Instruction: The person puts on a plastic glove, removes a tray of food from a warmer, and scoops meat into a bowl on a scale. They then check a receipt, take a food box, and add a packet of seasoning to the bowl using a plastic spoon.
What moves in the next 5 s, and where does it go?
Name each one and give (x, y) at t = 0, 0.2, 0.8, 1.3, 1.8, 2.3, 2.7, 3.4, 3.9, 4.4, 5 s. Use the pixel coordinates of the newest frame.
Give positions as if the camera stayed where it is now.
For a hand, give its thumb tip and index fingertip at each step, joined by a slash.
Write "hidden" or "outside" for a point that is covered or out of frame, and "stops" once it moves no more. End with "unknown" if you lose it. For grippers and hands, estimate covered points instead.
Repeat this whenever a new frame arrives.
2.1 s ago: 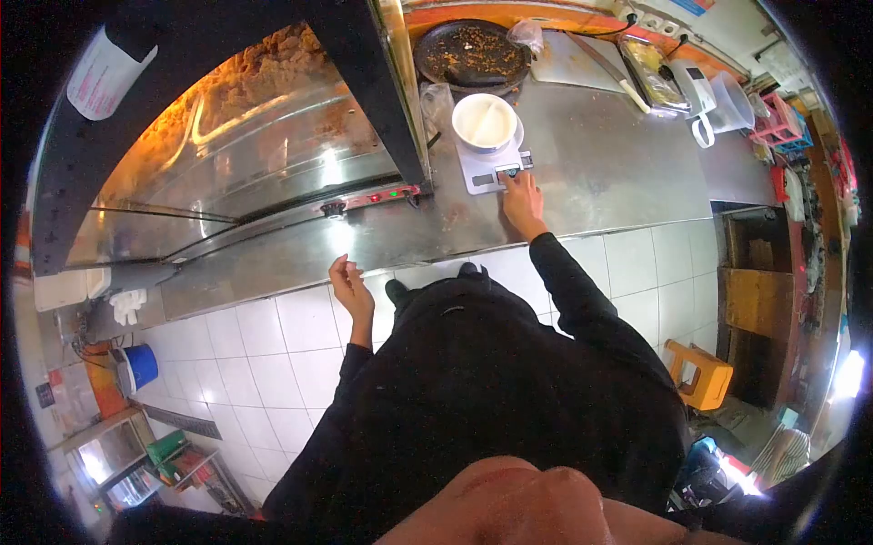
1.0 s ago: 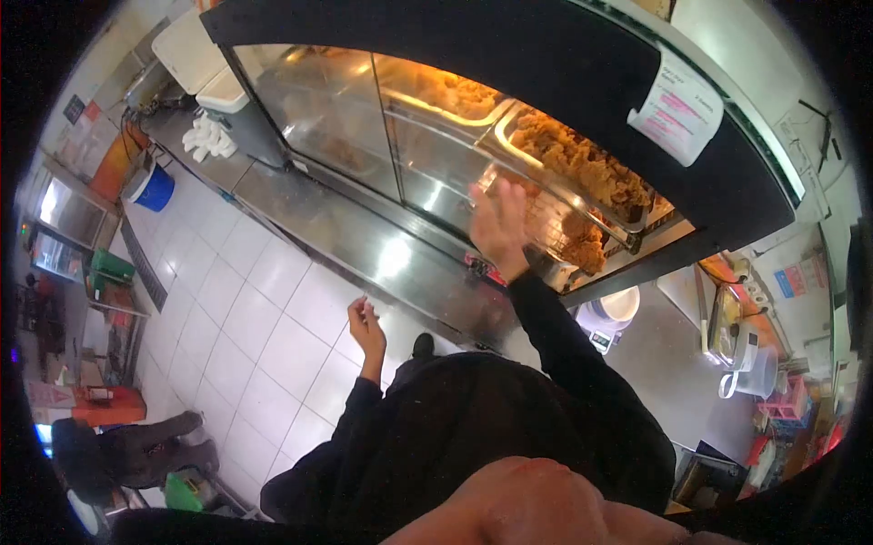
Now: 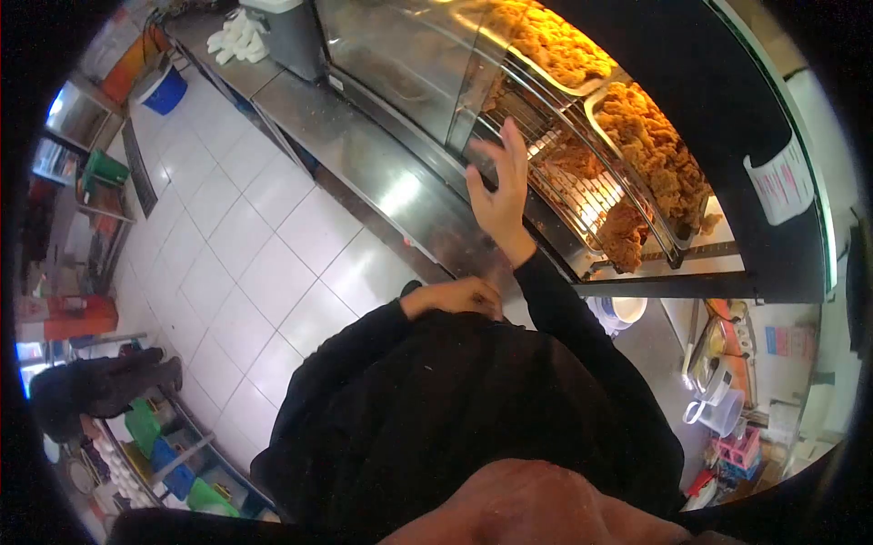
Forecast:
clear plastic glove: (632, 273) (632, 273) (632, 273) (632, 273) (620, 253) (710, 281) (627, 286) (539, 231) (531, 238) (502, 254) (513, 146)
left hand: (498, 302)/(502, 301) (499, 318)/(508, 317) (506, 331)/(512, 322) (494, 329)/(502, 315) (510, 339)/(516, 337) (551, 263)/(554, 262) (614, 306)/(618, 302) (509, 228)/(548, 209) (490, 214)/(537, 200) (477, 198)/(532, 207) (546, 135)/(532, 110)
right hand: (475, 163)/(478, 142) (512, 230)/(514, 215) (582, 287)/(585, 279) (600, 314)/(602, 309) (623, 249)/(622, 252) (687, 287)/(698, 284) (622, 327)/(629, 324) (541, 282)/(554, 274) (520, 279)/(524, 275) (472, 300)/(467, 288) (514, 304)/(516, 300)

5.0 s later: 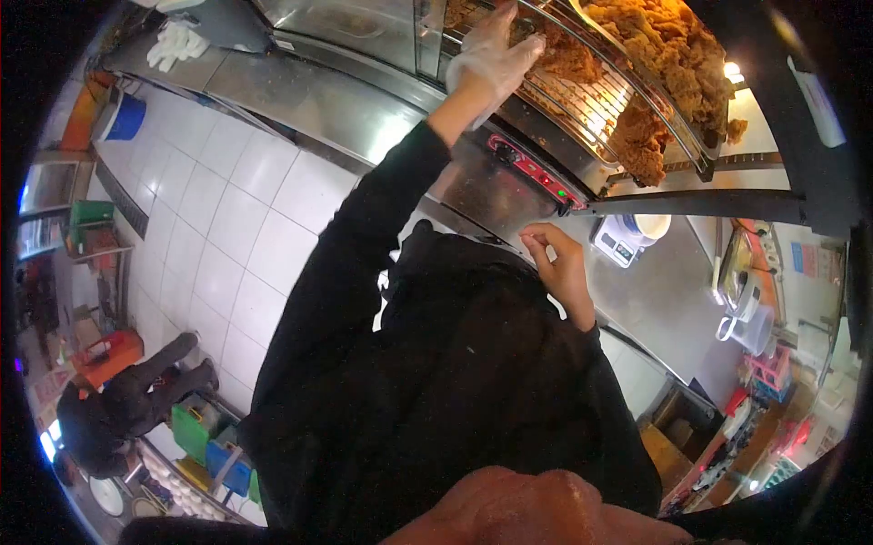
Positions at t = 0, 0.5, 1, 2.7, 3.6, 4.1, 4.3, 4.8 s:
clear plastic glove: (491, 57) (507, 22) (516, 34) (527, 47) (519, 55) (635, 131) (634, 138) (556, 67)
left hand: (528, 38)/(505, 15) (532, 10)/(526, 6) (538, 40)/(534, 36) (550, 69)/(565, 58) (564, 44)/(538, 27) (649, 152)/(645, 140) (663, 148)/(653, 144) (586, 70)/(575, 70)
right hand: (527, 237)/(529, 231) (532, 241)/(533, 233) (536, 244)/(537, 237) (529, 248)/(527, 240) (542, 254)/(543, 245) (532, 253)/(531, 245) stops

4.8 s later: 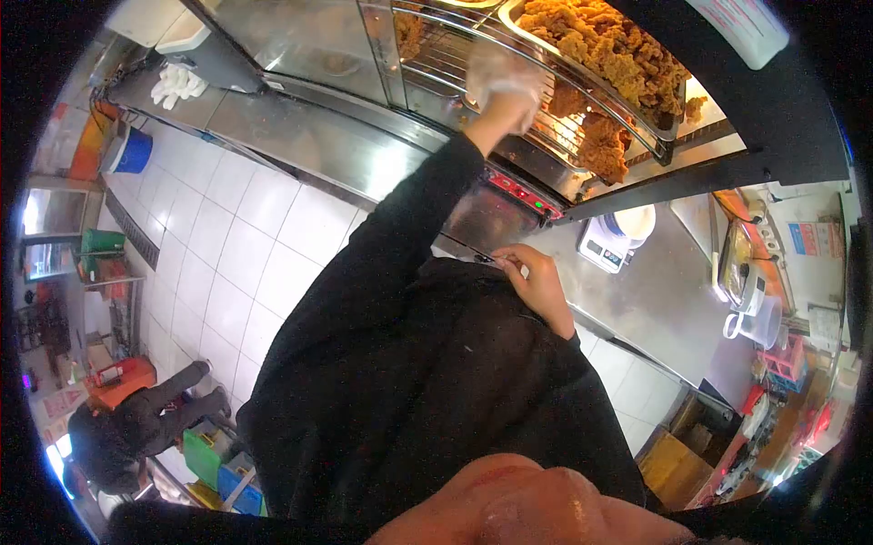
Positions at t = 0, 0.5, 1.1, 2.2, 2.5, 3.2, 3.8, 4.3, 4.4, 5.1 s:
clear plastic glove: (506, 82) (489, 40) (480, 44) (472, 54) (471, 50) (430, 43) (447, 36) (479, 56) (470, 56) (374, 207)
left hand: (535, 79)/(525, 81) (512, 32)/(503, 30) (495, 25)/(490, 26) (479, 22)/(485, 23) (475, 25)/(479, 25) (426, 6)/(427, 4) (448, 11)/(452, 6) (486, 21)/(492, 15) (483, 20)/(489, 14) (414, 195)/(410, 186)
right hand: (503, 259)/(500, 251) (492, 258)/(491, 250) (485, 251)/(483, 242) (490, 264)/(487, 253) (484, 261)/(480, 250) (498, 263)/(495, 252) (501, 270)/(499, 261) (500, 271)/(496, 263) (496, 271)/(492, 263) (486, 139)/(481, 138)

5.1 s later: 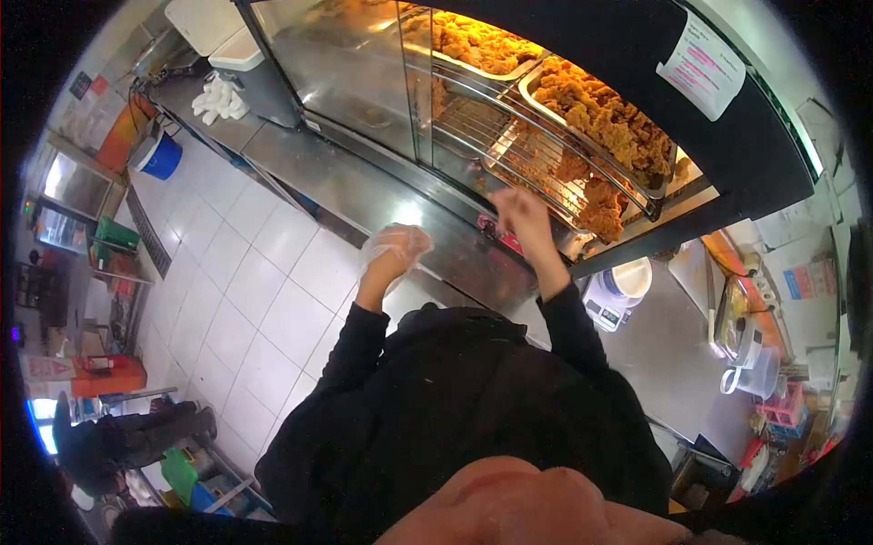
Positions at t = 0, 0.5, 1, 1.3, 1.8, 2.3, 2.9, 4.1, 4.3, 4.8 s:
clear plastic glove: (396, 251) (364, 255) (348, 243) (383, 210) (409, 213) (391, 222) (378, 220) (395, 142) (395, 146) (389, 139)
steel pan of meat: hidden (465, 117) (469, 106) (468, 101) (478, 101) (473, 101) (478, 108) (482, 133) stops
steel pan lid: hidden hidden hidden hidden hidden hidden (480, 95) (487, 119) stops
left hand: (433, 244)/(430, 235) (397, 240)/(397, 233) (379, 228)/(379, 219) (415, 197)/(417, 191) (440, 193)/(439, 201) (417, 199)/(421, 203) (404, 194)/(407, 197) (431, 124)/(430, 112) (429, 132)/(428, 116) (422, 130)/(429, 111)
right hand: (500, 198)/(496, 197) (507, 86)/(503, 85) (525, 94)/(518, 92) (537, 103)/(531, 102) (526, 105)/(520, 103) (530, 102)/(523, 98) (542, 107)/(542, 103) (546, 145)/(542, 159) (543, 156)/(540, 173) (548, 156)/(545, 149)

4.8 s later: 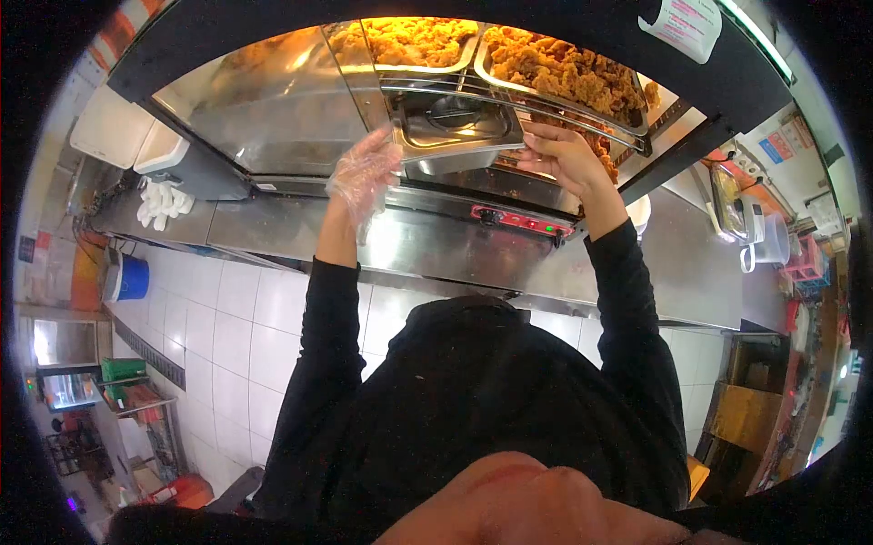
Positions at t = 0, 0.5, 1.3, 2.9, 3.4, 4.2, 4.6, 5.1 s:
clear plastic glove: (363, 174) (368, 196) (425, 298) (474, 274) (507, 242) (542, 254) (530, 253) (535, 250)
steel pan of meat: (457, 136) (465, 151) (528, 265) stops
steel pan lid: (456, 120) (464, 140) (532, 263) stops
black plastic scoop: (452, 106) (466, 112) (538, 250) (538, 250) (540, 250) (622, 287) (638, 308) (641, 309)
left hand: (395, 152)/(389, 128) (409, 188)/(398, 149) (466, 284)/(439, 249) (492, 250)/(486, 238) (537, 251)/(527, 242) (572, 264)/(569, 258) (548, 261)/(544, 257) (545, 259)/(545, 255)
right hand: (529, 131)/(520, 123) (540, 172)/(531, 154) (574, 308)/(581, 286) (605, 269)/(606, 257) (602, 293)/(602, 284) (611, 312)/(602, 315) (626, 325)/(616, 329) (630, 328)/(621, 330)

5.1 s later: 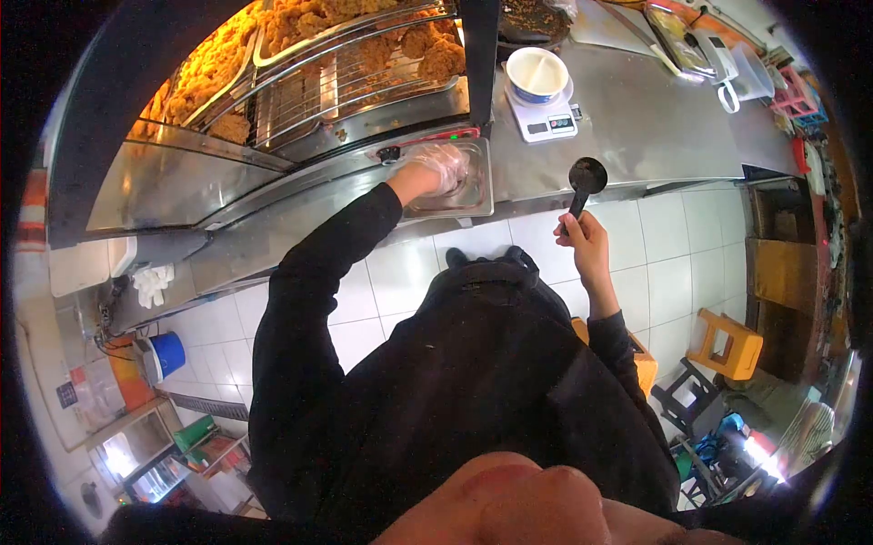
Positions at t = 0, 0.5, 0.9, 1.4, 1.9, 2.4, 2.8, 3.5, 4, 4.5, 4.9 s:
clear plastic glove: (438, 168) (437, 171) (372, 184) (330, 208) (336, 261) (350, 261) (432, 260) (432, 251) (430, 252) (409, 252) (409, 252)
steel pan lid: (449, 177) (445, 176) (390, 193) (344, 207) stops
black plastic scoop: (585, 184) (567, 187) (552, 183) (534, 179) (607, 134) (584, 107) (436, 160) (439, 182) (437, 169) (434, 187) (435, 177)
left hand: (452, 171)/(453, 167) (450, 173)/(454, 170) (388, 190)/(391, 188) (344, 208)/(350, 203) (340, 230)/(326, 230) (342, 231)/(330, 235) (412, 223)/(440, 224) (404, 218)/(442, 208) (397, 222)/(435, 217) (368, 222)/(411, 203) (374, 222)/(414, 206)
right hand: (570, 211)/(562, 216) (553, 216)/(546, 222) unknown

